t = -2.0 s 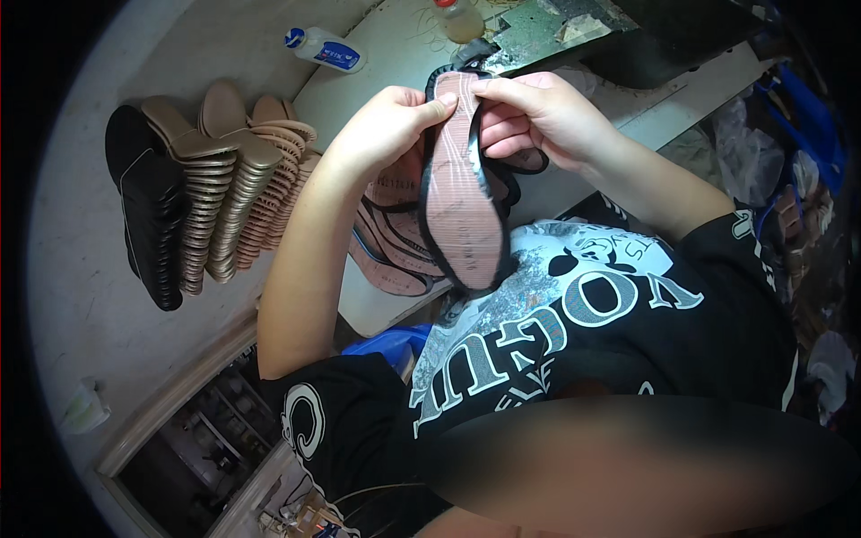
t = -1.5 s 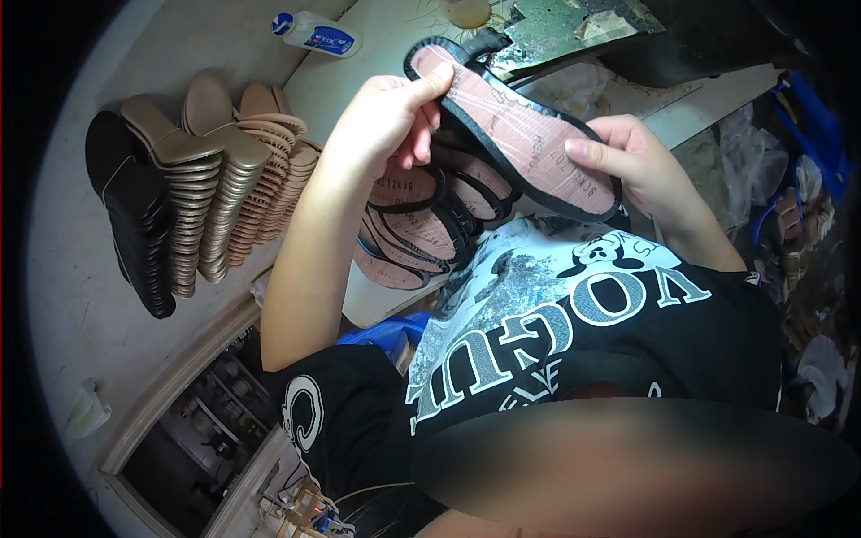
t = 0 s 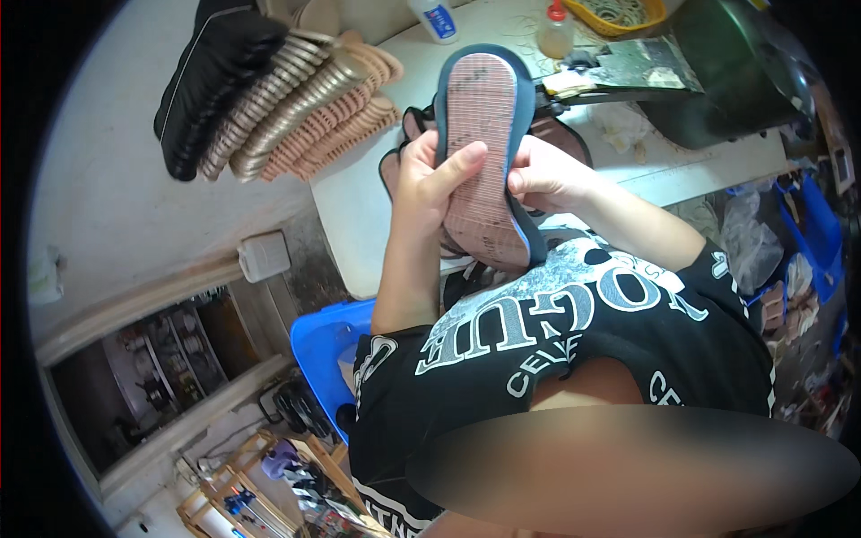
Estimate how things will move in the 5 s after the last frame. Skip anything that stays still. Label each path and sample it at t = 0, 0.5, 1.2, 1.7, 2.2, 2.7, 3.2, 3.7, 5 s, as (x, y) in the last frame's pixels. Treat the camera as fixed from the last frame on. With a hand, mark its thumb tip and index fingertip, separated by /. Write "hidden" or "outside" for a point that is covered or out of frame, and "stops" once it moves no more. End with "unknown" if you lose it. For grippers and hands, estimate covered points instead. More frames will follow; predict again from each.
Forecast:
pink insole with black edging: (482, 159) (515, 125) (540, 108) (541, 97) (524, 90) (506, 85) (538, 150) (540, 131) (536, 78)
left hand: (468, 146)/(472, 130) (528, 112)/(515, 94) (531, 57)/(503, 60) (526, 40)/(501, 53) (522, 82)/(516, 57) (525, 77)/(505, 70) (545, 96)/(513, 125) (526, 84)/(498, 103) (542, 84)/(538, 59)
right hand: (500, 176)/(491, 186) (531, 147)/(539, 164) (575, 146)/(563, 146) (570, 148)/(552, 162) (560, 104)/(536, 124) (565, 87)/(540, 120) (552, 132)/(534, 133) (547, 122)/(540, 130) (575, 93)/(548, 109)

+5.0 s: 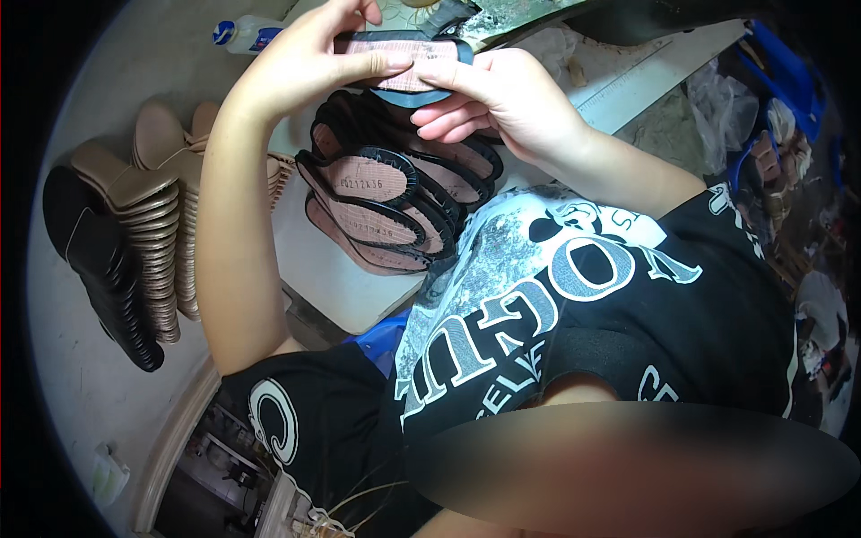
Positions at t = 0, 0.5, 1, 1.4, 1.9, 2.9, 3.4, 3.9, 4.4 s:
pink insole with black edging: (383, 67) (373, 166) (472, 126) (448, 96) (335, 187) hidden hidden hidden hidden
pink insole with black edging: hidden hidden hidden hidden hidden (369, 193) (358, 128) (361, 99) (402, 86)
left hand: (394, 71)/(379, 37) (410, 70)/(393, 88) (396, 58)/(379, 117) (375, 38)/(351, 93) (268, 224)/(280, 218) (322, 210)/(335, 196) (345, 143)/(349, 152) (322, 43)/(305, 42) (365, 29)/(338, 51)
right hand: (433, 66)/(417, 94) (428, 59)/(414, 77) (482, 119)/(473, 128) (494, 96)/(475, 103) (384, 199)/(377, 180) (390, 203)/(364, 200) (416, 160)/(430, 166) (429, 144)/(420, 140) (466, 126)/(454, 129)

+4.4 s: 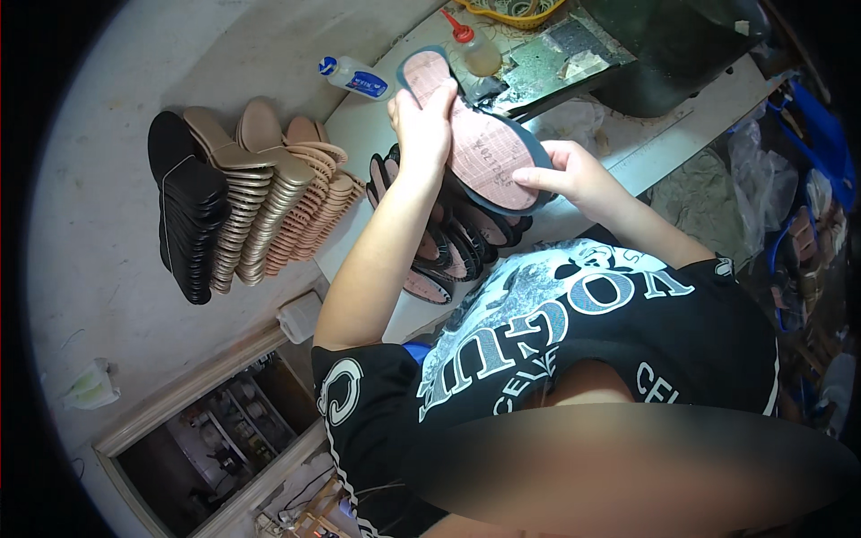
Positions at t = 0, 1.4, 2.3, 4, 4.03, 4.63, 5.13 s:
pink insole with black edging: (474, 137) (435, 142) (490, 181) (459, 125) (459, 125) (419, 182) (510, 184)
left hand: (450, 85)/(426, 98) (451, 123)/(438, 121) (459, 130)/(462, 161) (468, 125)/(450, 108) (468, 126)/(450, 109) (467, 134)/(451, 143) (475, 126)/(453, 163)
right hand: (518, 176)/(509, 178) (495, 130)/(494, 173) (488, 169)/(488, 168) (503, 142)/(488, 164) (503, 141)/(489, 163) (496, 112)/(482, 141) (493, 131)/(492, 148)

